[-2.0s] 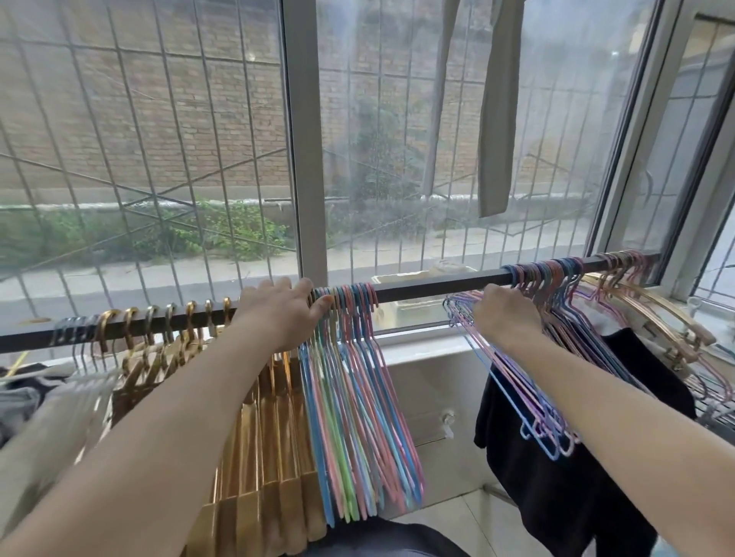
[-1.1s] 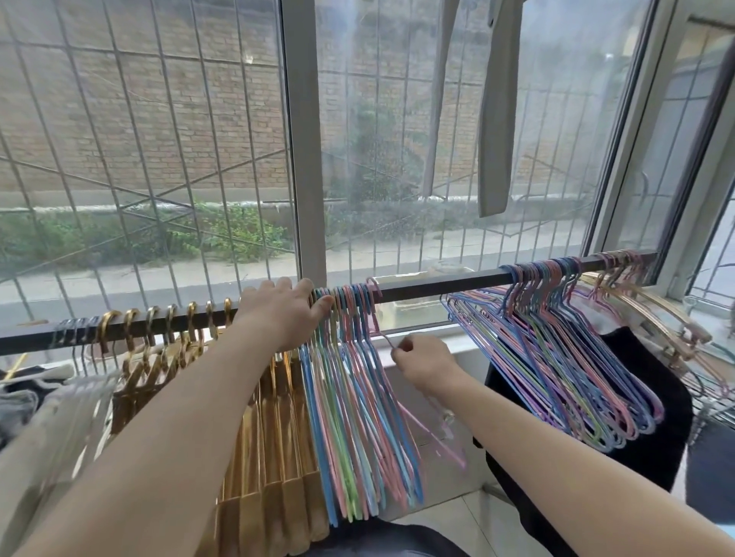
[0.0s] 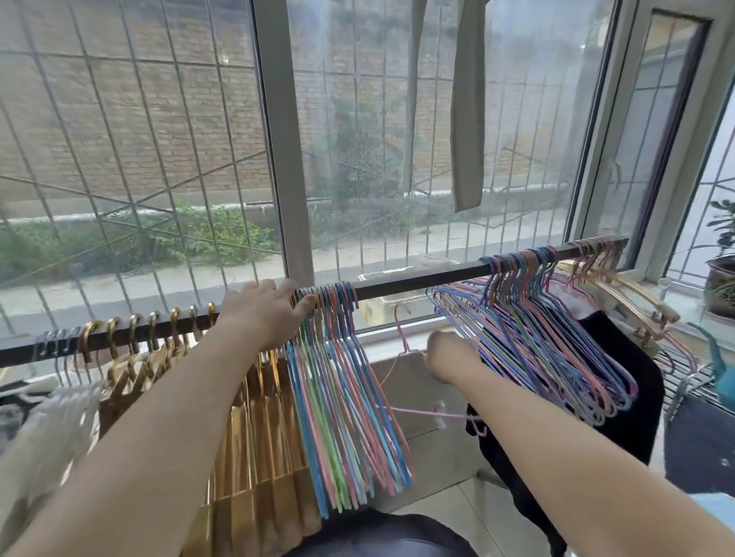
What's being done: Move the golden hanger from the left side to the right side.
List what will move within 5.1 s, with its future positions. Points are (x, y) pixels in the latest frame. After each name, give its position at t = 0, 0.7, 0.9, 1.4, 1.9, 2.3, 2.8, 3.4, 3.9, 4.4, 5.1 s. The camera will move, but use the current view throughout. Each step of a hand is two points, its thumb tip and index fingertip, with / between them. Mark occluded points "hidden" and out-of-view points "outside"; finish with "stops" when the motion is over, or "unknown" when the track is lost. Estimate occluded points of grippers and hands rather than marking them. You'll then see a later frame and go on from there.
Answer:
bright pink wire hanger: (423, 385) outside outside outside outside outside (487, 411) (479, 336) (497, 348) (495, 350) (494, 357)
left hand: (313, 291)/(289, 282) outside/(528, 519) outside/(434, 544) outside outside outside (338, 299)/(336, 280) (298, 281)/(282, 280) (298, 282)/(285, 283) (297, 282)/(284, 289) (300, 281)/(284, 295)
right hand: (433, 355)/(436, 361) outside outside outside outside outside (492, 367)/(492, 380) (484, 297)/(483, 296) (497, 304)/(497, 306) (452, 289)/(461, 307) (378, 364)/(380, 383)

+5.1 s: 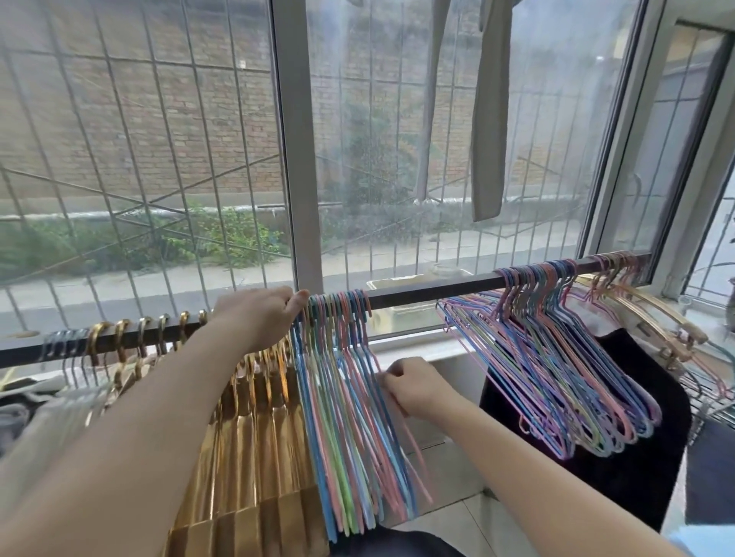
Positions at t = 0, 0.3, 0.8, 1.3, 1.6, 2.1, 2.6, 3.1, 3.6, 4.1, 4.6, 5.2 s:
pale pink wire hanger: (393, 408) (399, 405) (421, 370) (450, 508) outside outside outside outside outside (514, 459) (504, 354) (507, 365)
left hand: (308, 287)/(291, 300) (304, 286)/(289, 293) (304, 290)/(283, 305) (326, 278)/(324, 258) (490, 477)/(507, 485) outside outside outside (491, 539)/outside (367, 307)/(364, 282) (333, 299)/(311, 281) (331, 301)/(310, 286)
right hand: (385, 376)/(387, 396) (398, 395)/(386, 381) (447, 347)/(434, 310) (469, 434)/(451, 422) outside outside (588, 474)/(580, 477) outside outside (503, 427)/(496, 416) (487, 319)/(489, 324) (499, 313)/(509, 334)

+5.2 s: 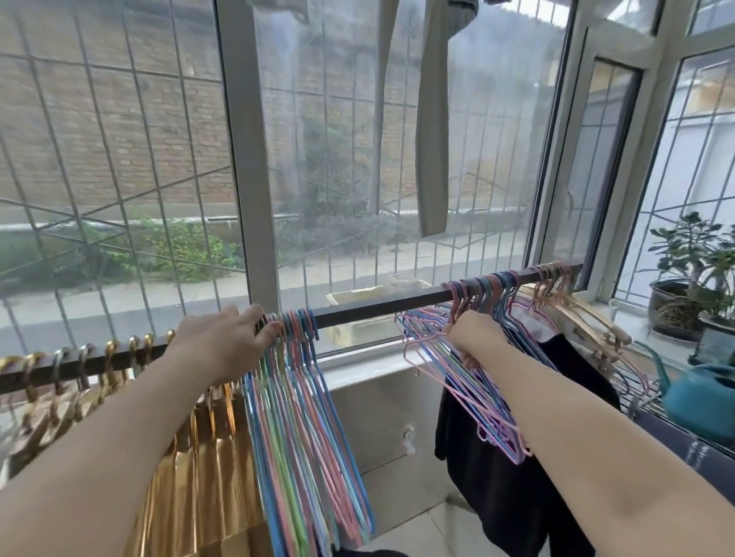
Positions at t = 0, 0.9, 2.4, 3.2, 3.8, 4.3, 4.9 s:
blue wire hanger: (341, 431) (334, 421) (419, 370) (636, 472) (505, 465) (495, 485) (484, 374)
left hand: (282, 319)/(261, 304) (278, 319)/(258, 308) (285, 323)/(254, 304) (495, 440)/(484, 462) (397, 381)/(409, 395) (414, 361)/(412, 362) (285, 343)/(250, 303)
right hand: (452, 323)/(462, 343) (325, 373)/(328, 373) (436, 309)/(422, 308) (582, 309)/(554, 325) (522, 358)/(516, 335) (430, 420)/(427, 409) (457, 341)/(466, 349)

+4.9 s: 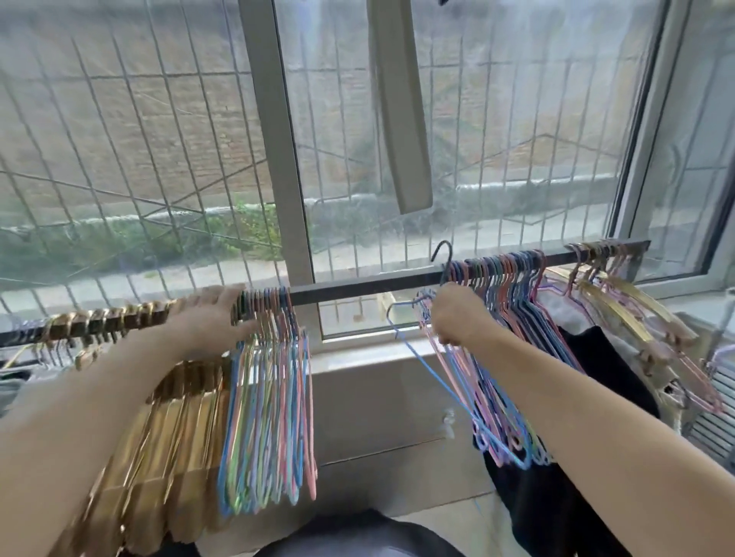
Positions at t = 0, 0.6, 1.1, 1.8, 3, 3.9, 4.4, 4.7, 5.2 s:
pink wire hanger: (309, 402) (309, 402) (309, 402) (333, 394) (345, 374) outside (418, 547) outside (416, 543)
left hand: (261, 316)/(239, 279) (252, 337)/(235, 276) (254, 341)/(239, 278) (253, 340)/(237, 277) (253, 336)/(236, 275) (373, 528)/(365, 505) (287, 521)/(310, 548) (310, 493)/(329, 525) (394, 423)/(407, 422)
right hand: (439, 325)/(444, 334) (450, 328)/(447, 331) (347, 326)/(356, 345) (317, 379)/(316, 355) (337, 292)/(333, 291) (442, 392)/(416, 389) (435, 370)/(431, 370) (382, 500)/(387, 460) (391, 486)/(384, 491)

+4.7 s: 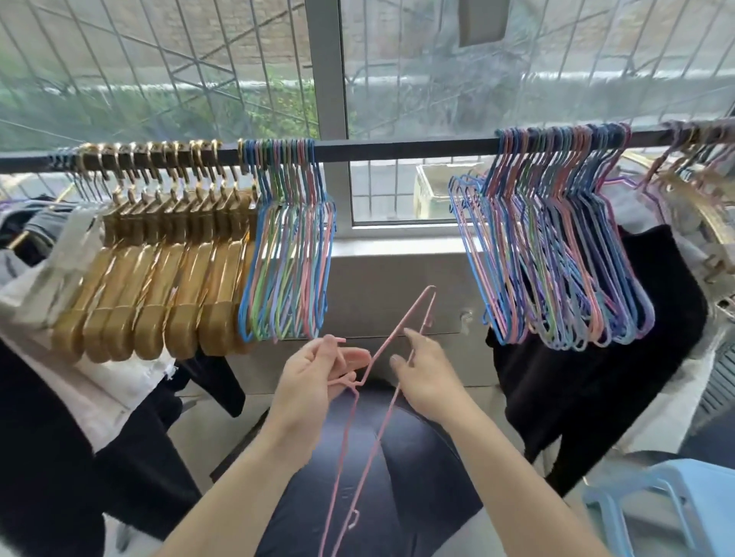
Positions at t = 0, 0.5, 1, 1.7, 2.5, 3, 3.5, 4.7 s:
pink wire hanger: (373, 408) (419, 392) (480, 257) stops
blue wire hanger: (328, 241) (328, 241) (328, 241) (328, 241) (328, 241) (324, 251) (349, 221) (437, 324)
left hand: (327, 336)/(341, 361) (415, 290)/(428, 290) (304, 122)/(283, 93) (290, 157)/(267, 125) (282, 194)/(268, 121) (274, 194)/(263, 117) (274, 199)/(262, 120) (383, 354)/(384, 347)
right hand: (393, 358)/(402, 330) (404, 348)/(397, 350) (482, 188)/(472, 203) (493, 206)/(481, 212) (412, 169)/(423, 188) (314, 217)/(322, 218) (344, 200)/(326, 197) (422, 297)/(408, 300)

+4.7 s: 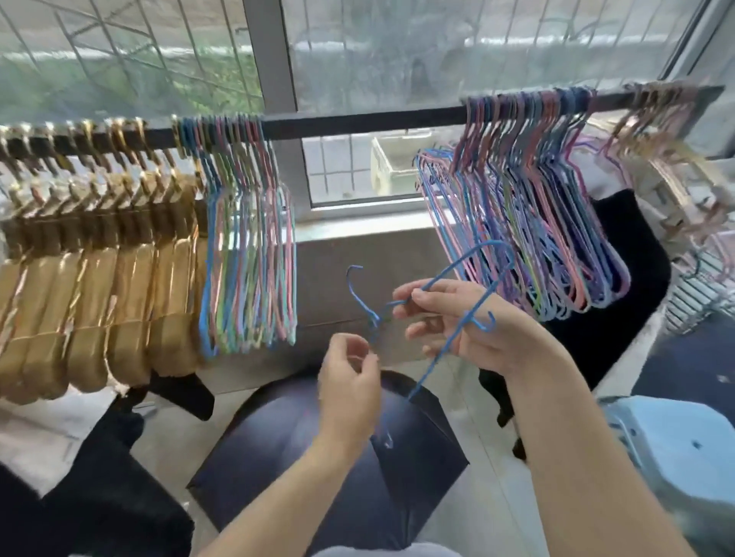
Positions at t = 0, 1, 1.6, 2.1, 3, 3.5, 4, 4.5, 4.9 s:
blue wire hanger: (431, 322) (338, 473) (391, 413) (430, 273) (468, 234) (451, 212) (451, 212) (451, 212) hidden
light blue wire hanger: (289, 241) (289, 241) (289, 241) (289, 241) (289, 241) (289, 241) (283, 255) (296, 258) (331, 200)
left hand: (370, 355)/(371, 348) (335, 428)/(344, 431) (384, 372)/(388, 366) (322, 170)/(320, 141) (240, 188)/(213, 95) (242, 190)/(220, 101) (230, 176)/(215, 94) (231, 178)/(215, 97) (231, 180)/(215, 100)
right hand: (410, 293)/(394, 296) (379, 434)/(376, 441) (388, 434)/(381, 412) (415, 256)/(407, 266) (464, 217)/(457, 241) (430, 202)/(432, 189) (276, 278)/(290, 261) (302, 282)/(297, 248) (385, 194)/(363, 185)

